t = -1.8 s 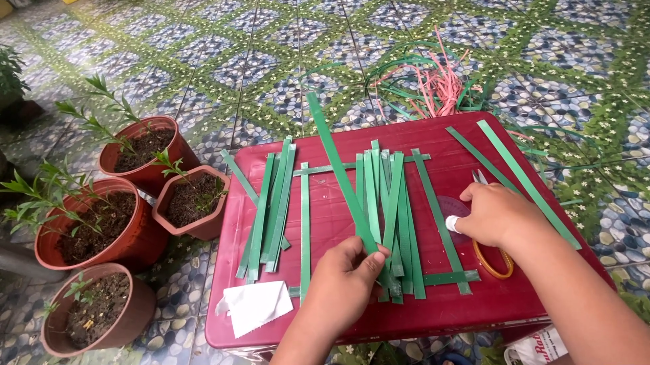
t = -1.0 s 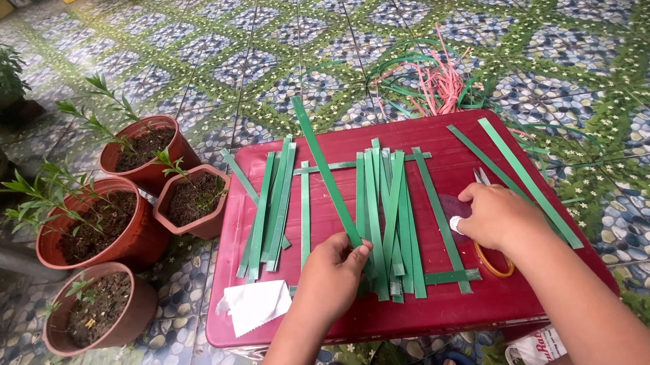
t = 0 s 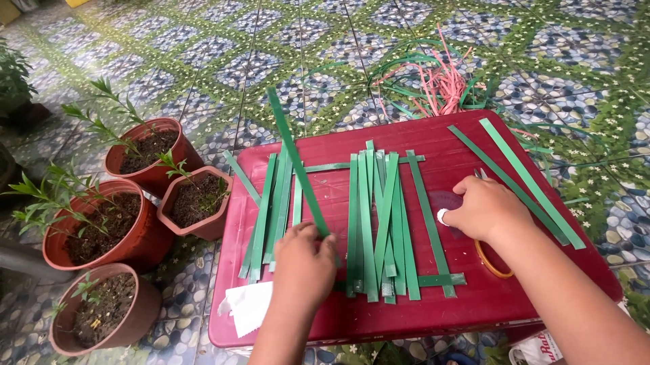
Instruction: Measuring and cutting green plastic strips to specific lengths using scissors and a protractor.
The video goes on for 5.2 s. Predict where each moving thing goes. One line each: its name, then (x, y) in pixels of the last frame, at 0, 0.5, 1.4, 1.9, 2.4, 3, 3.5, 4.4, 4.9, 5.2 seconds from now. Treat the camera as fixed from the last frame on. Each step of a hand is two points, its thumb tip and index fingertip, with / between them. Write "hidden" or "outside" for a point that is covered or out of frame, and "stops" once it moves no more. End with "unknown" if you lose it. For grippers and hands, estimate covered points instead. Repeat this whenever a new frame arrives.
green plastic strip: (301, 170) (300, 172) (329, 157) (370, 170) (380, 173) (378, 169) (376, 172) (380, 170) (378, 170) (373, 179)
clear plastic protractor: (447, 211) (469, 203) (433, 216) (403, 240) (402, 243) (401, 245) (399, 249) (400, 251) (400, 251) (399, 256)
left hand: (332, 237)/(328, 251) (322, 241)/(317, 244) (350, 233)/(356, 231) (380, 248)/(383, 230) (385, 249)/(389, 230) (384, 250)/(387, 230) (383, 255)/(386, 236) (384, 254)/(389, 238) (383, 253)/(385, 238) (378, 246)/(382, 237)
right hand: (441, 213)/(456, 190) (471, 199)/(468, 194) (438, 211)/(426, 208) (401, 249)/(396, 233) (400, 250)/(392, 231) (397, 250)/(389, 237) (395, 256)/(388, 247) (394, 255)/(385, 248) (392, 254)/(383, 247) (391, 259)/(388, 258)

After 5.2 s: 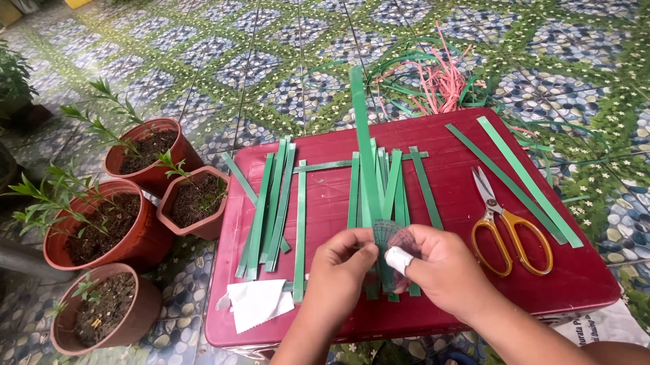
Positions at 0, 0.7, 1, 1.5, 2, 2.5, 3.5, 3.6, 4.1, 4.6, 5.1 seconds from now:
green plastic strip: (370, 178) (352, 191) (346, 193) (377, 202) (396, 210) (397, 216) (357, 261) (360, 266) (396, 256) (396, 257) (374, 276)
clear plastic protractor: (396, 255) (384, 266) (385, 264) (419, 213) (410, 218) (410, 220) (381, 259) (406, 230) (409, 222) stops
left hand: (374, 246)/(379, 237) (358, 241)/(365, 235) (356, 240)/(363, 234) (375, 249)/(384, 246) (388, 258)/(398, 262) (390, 261)/(397, 274) (341, 238)/(359, 236) (347, 244)/(369, 239) (387, 266)/(377, 288) (387, 267)/(378, 290) (357, 235)/(370, 248)
right hand: (388, 259)/(385, 258) (377, 270)/(375, 273) (382, 265)/(380, 269) (408, 226)/(408, 207) (401, 232)/(400, 215) (403, 234)/(400, 218) (378, 273)/(372, 259) (397, 246)/(392, 230) (401, 232)/(399, 216) (399, 233)/(396, 220) (410, 237)/(400, 222)

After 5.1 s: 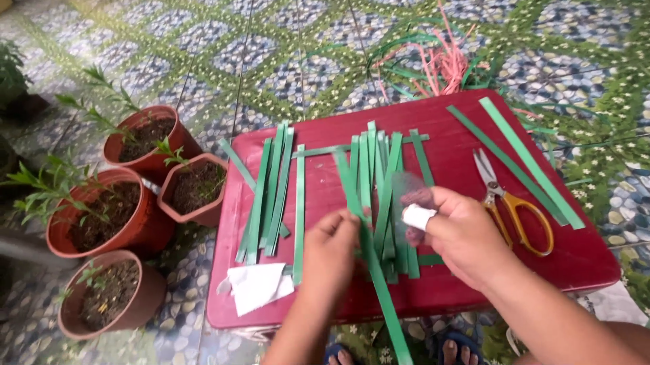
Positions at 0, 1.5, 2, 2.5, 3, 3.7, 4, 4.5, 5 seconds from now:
green plastic strip: (372, 259) (340, 190) (310, 191) (313, 232) (402, 201) (365, 160) (373, 152) (385, 149) (380, 155)
clear plastic protractor: (411, 206) (390, 242) (398, 232) (411, 205) (510, 141) (406, 216) (403, 221) (400, 225) (401, 230)
left hand: (355, 218)/(368, 230) (350, 213)/(361, 215) (333, 204)/(345, 201) (350, 209)/(360, 197) (363, 228)/(381, 230) (378, 229)/(375, 222) (378, 233)/(383, 220) (384, 238)/(388, 222) (385, 243)/(385, 218)
right hand: (409, 219)/(399, 204) (387, 247)/(379, 238) (403, 236)/(391, 227) (425, 210)/(414, 198) (519, 146)/(519, 135) (413, 227)/(397, 203) (408, 232)/(392, 208) (402, 233)/(393, 214) (397, 242)/(386, 228)

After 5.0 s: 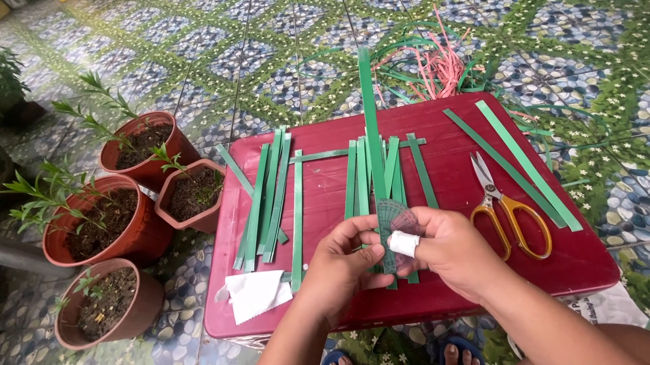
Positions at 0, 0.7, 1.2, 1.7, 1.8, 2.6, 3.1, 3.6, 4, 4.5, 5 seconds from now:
green plastic strip: (376, 160) (376, 161) (364, 175) (350, 179) (350, 179) (349, 187) (356, 184) (390, 203) (394, 208) stops
clear plastic protractor: (398, 235) (396, 237) (391, 247) (385, 255) (385, 255) (384, 260) (416, 210) (411, 209) (408, 211) stops
left hand: (382, 248)/(382, 223) (382, 249)/(384, 226) (370, 237)/(379, 231) (360, 230)/(370, 223) (360, 230)/(369, 223) (357, 235)/(364, 250) (356, 235)/(361, 260) (381, 252)/(376, 277) (383, 253)/(376, 276) stops
right hand: (394, 247)/(383, 234) (390, 247)/(381, 238) (388, 254)/(382, 254) (379, 261)/(380, 264) (379, 262)/(379, 265) (378, 267)/(378, 268) (408, 224)/(400, 209) (402, 219)/(397, 210) (402, 221)/(395, 208) stops

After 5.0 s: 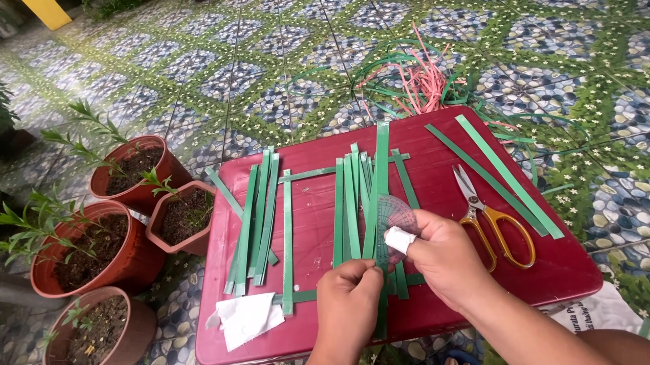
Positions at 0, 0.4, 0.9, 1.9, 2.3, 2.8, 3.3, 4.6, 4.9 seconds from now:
green plastic strip: (382, 226) (382, 229) (382, 229) (351, 270) (351, 274) (356, 277) (381, 267) (382, 269) (366, 275)
clear plastic protractor: (395, 230) (395, 231) (396, 231) (368, 272) (367, 274) (408, 215) (395, 228) (395, 229) (427, 206)
left hand: (374, 274)/(363, 297) (374, 274)/(365, 296) (376, 274)/(366, 296) (341, 249)/(353, 251) (338, 252)/(346, 257) (347, 258)/(365, 266) (374, 272)/(366, 295) (376, 272)/(366, 297) (362, 258)/(375, 271)
right hand: (390, 241)/(382, 226) (390, 242)/(383, 229) (389, 242)/(383, 230) (362, 279)/(357, 278) (360, 283)/(364, 289) (403, 227)/(395, 211) (389, 236)/(383, 222) (388, 238)/(380, 227) (427, 209)/(418, 197)

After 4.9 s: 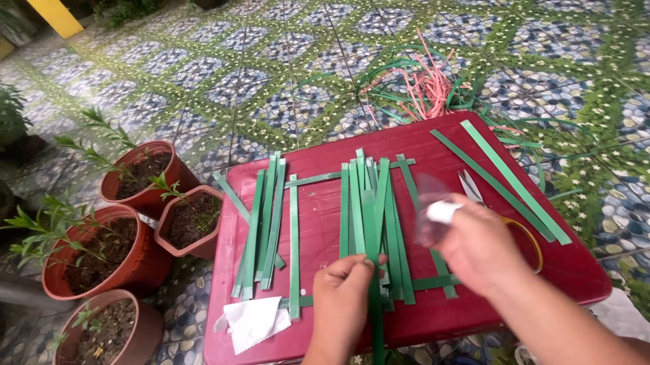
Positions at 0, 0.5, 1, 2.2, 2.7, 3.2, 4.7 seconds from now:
green plastic strip: (373, 279) (353, 272) (346, 276) (358, 272) (352, 261) (348, 232) (251, 231)
clear plastic protractor: (434, 210) (457, 195) stops
left hand: (369, 262)/(382, 275) (346, 254)/(364, 252) (343, 265)/(340, 270) (359, 266)/(350, 235) (346, 244)/(348, 236) (361, 258)/(350, 241) (265, 265)/(264, 261)
right hand: (434, 213)/(424, 201) (461, 204)/(457, 187) stops

